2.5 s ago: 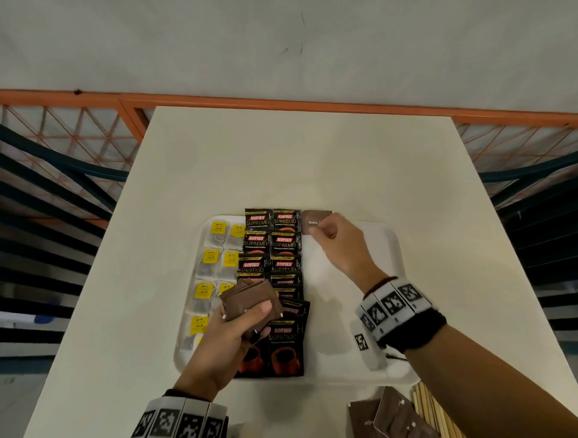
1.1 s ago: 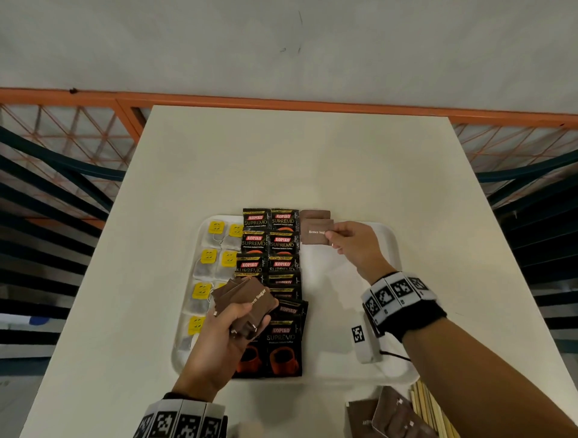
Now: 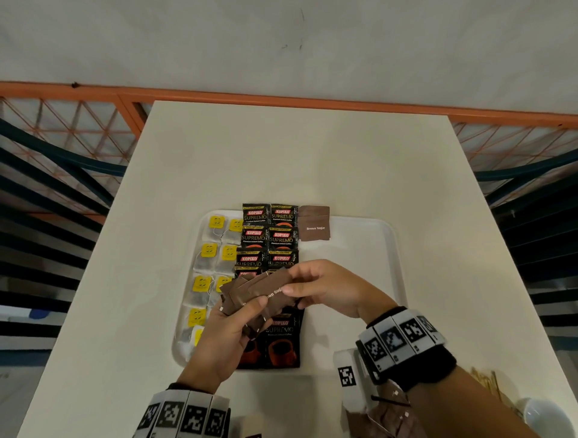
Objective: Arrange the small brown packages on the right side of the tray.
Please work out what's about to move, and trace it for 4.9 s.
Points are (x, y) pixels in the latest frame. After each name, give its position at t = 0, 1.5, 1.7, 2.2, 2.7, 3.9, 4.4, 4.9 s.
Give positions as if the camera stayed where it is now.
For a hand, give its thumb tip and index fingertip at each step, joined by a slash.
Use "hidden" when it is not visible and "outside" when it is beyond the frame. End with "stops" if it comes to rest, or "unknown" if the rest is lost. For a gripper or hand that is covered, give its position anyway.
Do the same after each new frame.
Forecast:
handful of brown sugar packets: (247, 300) (245, 301) (247, 303) (251, 303) (251, 298) (258, 304) (262, 313) (269, 315)
brown sugar packet: (274, 289) (312, 235) stops
brown sugar packet: hidden (276, 285) (296, 267) (312, 250) (312, 246) (312, 246) (312, 246) hidden
brown sugar packet: hidden hidden hidden hidden (271, 296) (313, 260) stops
brown sugar packet: hidden hidden hidden hidden hidden hidden (270, 291) (319, 271)
left hand: (268, 301)/(264, 278) (266, 297)/(264, 280) (256, 299)/(262, 281) (268, 297)/(264, 284) (273, 300)/(270, 288) (271, 303)/(268, 285) (279, 307)/(278, 290) (275, 318)/(278, 301)
right hand: (283, 291)/(277, 283) (287, 290)/(282, 286) (308, 270)/(302, 270) (320, 251)/(327, 250) (293, 258)/(298, 268) (324, 262)/(334, 260) (284, 297)/(285, 296) (331, 269)/(326, 264)

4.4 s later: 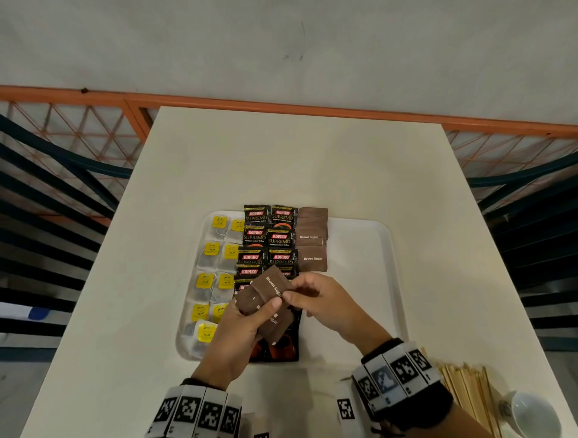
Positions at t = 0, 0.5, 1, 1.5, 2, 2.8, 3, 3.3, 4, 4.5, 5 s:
handful of brown sugar packets: (263, 307) (269, 308) (266, 307) (255, 305) (254, 315) (261, 313) (257, 319) (256, 325) (262, 324) (261, 325) (274, 330)
brown sugar packet: (272, 284) (317, 268) (312, 269) (313, 268) (313, 268) hidden hidden hidden hidden hidden hidden
brown sugar packet: hidden (284, 314) (285, 308) (284, 299) (323, 283) (316, 278) (316, 278) (316, 278) hidden hidden hidden
brown sugar packet: hidden hidden hidden hidden hidden (274, 308) (275, 306) (311, 292) (316, 285) (318, 289) hidden
brown sugar packet: hidden hidden hidden hidden hidden hidden hidden hidden hidden (281, 324) (323, 297)
left hand: (279, 302)/(278, 285) (276, 311)/(279, 296) (275, 307)/(274, 295) (274, 302)/(274, 292) (260, 313)/(263, 298) (271, 315)/(270, 296) (270, 310)/(277, 298) (260, 320)/(270, 305) (271, 325)/(269, 308) (281, 321)/(281, 307) (275, 331)/(281, 318)
right hand: (284, 292)/(285, 291) (329, 267)/(325, 263) (319, 263)/(329, 260) (288, 302)/(290, 304) (331, 286)/(331, 289) (295, 289)/(298, 290) (283, 314)/(289, 313) (322, 292)/(322, 287) (326, 280)/(332, 275) (290, 325)/(288, 320) (332, 288)/(326, 282)

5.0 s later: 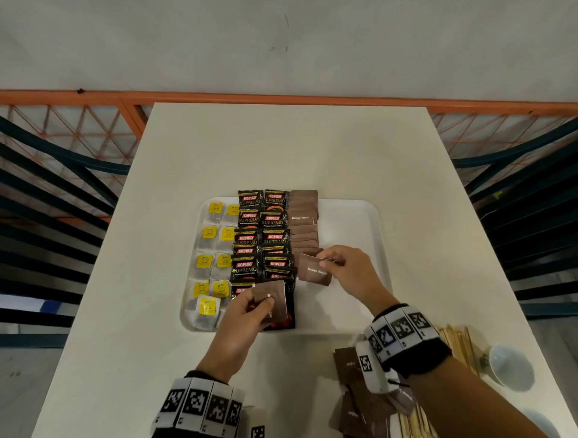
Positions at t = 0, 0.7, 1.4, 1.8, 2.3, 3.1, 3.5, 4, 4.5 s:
pile of brown sugar packets: (366, 397) (366, 397) (366, 397) (376, 395) (371, 397) (328, 374) (347, 399) (339, 400) (292, 359)
brown sugar packet: (314, 269) (308, 256) hidden hidden hidden hidden hidden hidden hidden
brown sugar packet: hidden (291, 296) (308, 281) stops
left hand: (270, 300)/(276, 289) (280, 297)/(284, 294) (317, 367)/(326, 352) (358, 381)/(348, 353) (360, 384)/(353, 341) (320, 340)/(339, 331) (297, 351)/(308, 336) (293, 344)/(299, 341) (298, 344)/(306, 326)
right hand: (322, 261)/(316, 256) (297, 273)/(295, 271) (311, 279)/(321, 268) (368, 326)/(370, 323) (378, 380)/(377, 341) (309, 331)/(311, 305) (333, 404)/(324, 343) (341, 389)/(325, 361) (297, 348)/(298, 338)

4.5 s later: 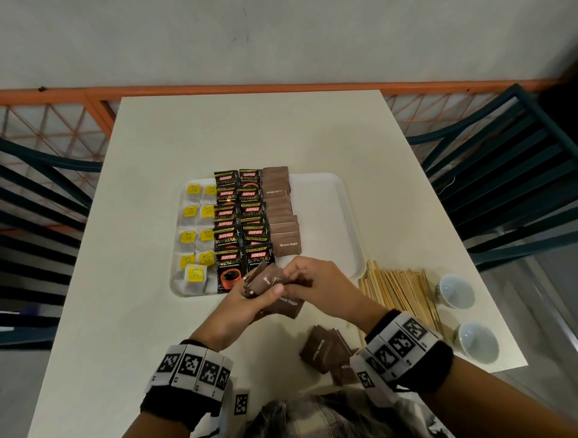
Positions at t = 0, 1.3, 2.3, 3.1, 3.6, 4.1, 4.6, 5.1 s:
pile of brown sugar packets: (274, 291) (236, 300) (237, 296) (239, 303) (233, 304) (252, 306) (246, 304) (231, 300)
brown sugar packet: hidden hidden hidden (244, 277) (263, 263) (270, 254) (279, 260) (287, 247)
left hand: (279, 287)/(285, 273) (242, 288)/(252, 269) (212, 255)/(254, 264) (244, 298)/(251, 272) (238, 296)/(239, 264) (259, 301)/(270, 268) (250, 299)/(259, 272) (232, 291)/(242, 264)
right hand: (278, 289)/(279, 281) (322, 364)/(302, 340) (235, 302)/(233, 276) (261, 282)/(246, 260) (276, 260)/(271, 259) (269, 267)/(269, 261) (292, 260)/(291, 259) (296, 244)/(301, 241)

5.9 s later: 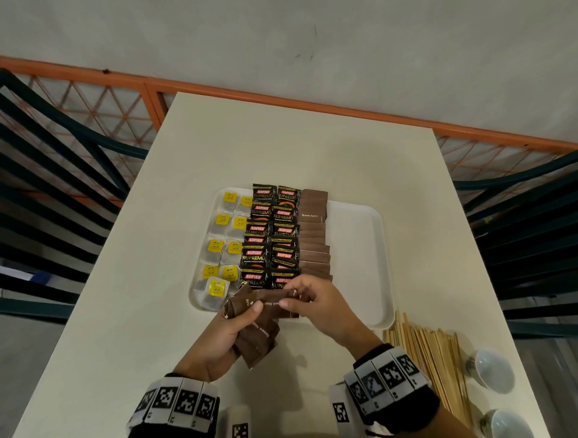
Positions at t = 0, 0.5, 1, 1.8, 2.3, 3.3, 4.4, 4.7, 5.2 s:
pile of brown sugar packets: (253, 327) (253, 323) (254, 321) (255, 320) (258, 324) (249, 321) (240, 310) (240, 310) (250, 311)
brown sugar packet: (275, 303) (274, 310) (319, 288) (316, 290) (319, 288) hidden hidden hidden hidden
brown sugar packet: hidden hidden hidden hidden (269, 303) (317, 300) hidden hidden hidden
brown sugar packet: hidden hidden hidden hidden hidden (260, 339) (281, 315) (316, 302) (313, 307)
left hand: (271, 304)/(274, 294) (267, 310)/(271, 286) (264, 318)/(272, 290) (265, 309)/(269, 286) (270, 309)/(273, 291) (260, 313)/(267, 290) (259, 310)/(263, 289) (254, 306)/(261, 287) (261, 310)/(266, 291)
right hand: (279, 300)/(282, 293) (285, 313)/(277, 312) (325, 290)/(340, 279) (321, 290)/(335, 277) (275, 308)/(266, 278) (326, 301)/(328, 297) (293, 314)/(291, 306) (325, 298)/(323, 296) (313, 296)/(314, 282)

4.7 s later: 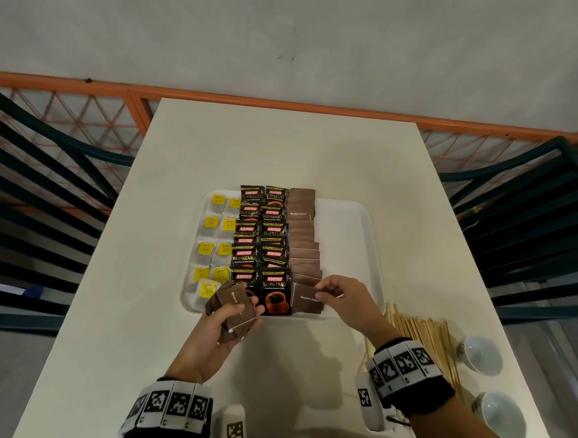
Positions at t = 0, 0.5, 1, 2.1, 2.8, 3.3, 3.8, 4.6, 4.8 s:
pile of brown sugar packets: (231, 310) (241, 310) (240, 307) (246, 307) (239, 305) (243, 298) (239, 296) (235, 301) (237, 302)
brown sugar packet: hidden (252, 304) (258, 297) (304, 282) stops
brown sugar packet: hidden hidden hidden (262, 306) (289, 273) (303, 263) stops
brown sugar packet: hidden hidden hidden hidden hidden (259, 299) (263, 295) (304, 243) (303, 246)
left hand: (245, 305)/(252, 286) (253, 309)/(257, 289) (258, 307)/(258, 284) (258, 305)/(261, 290) (250, 301)/(259, 287) (256, 304)/(252, 277) (260, 301)/(261, 279) (243, 295)/(255, 284) (247, 296)/(254, 282)
right hand: (316, 294)/(313, 291) (304, 293)/(305, 278) (268, 307)/(276, 306) (315, 275)/(323, 267) (301, 273)/(297, 267) (314, 258)/(319, 254) (270, 282)/(269, 274) (316, 247)/(313, 244) (315, 248)/(314, 245)

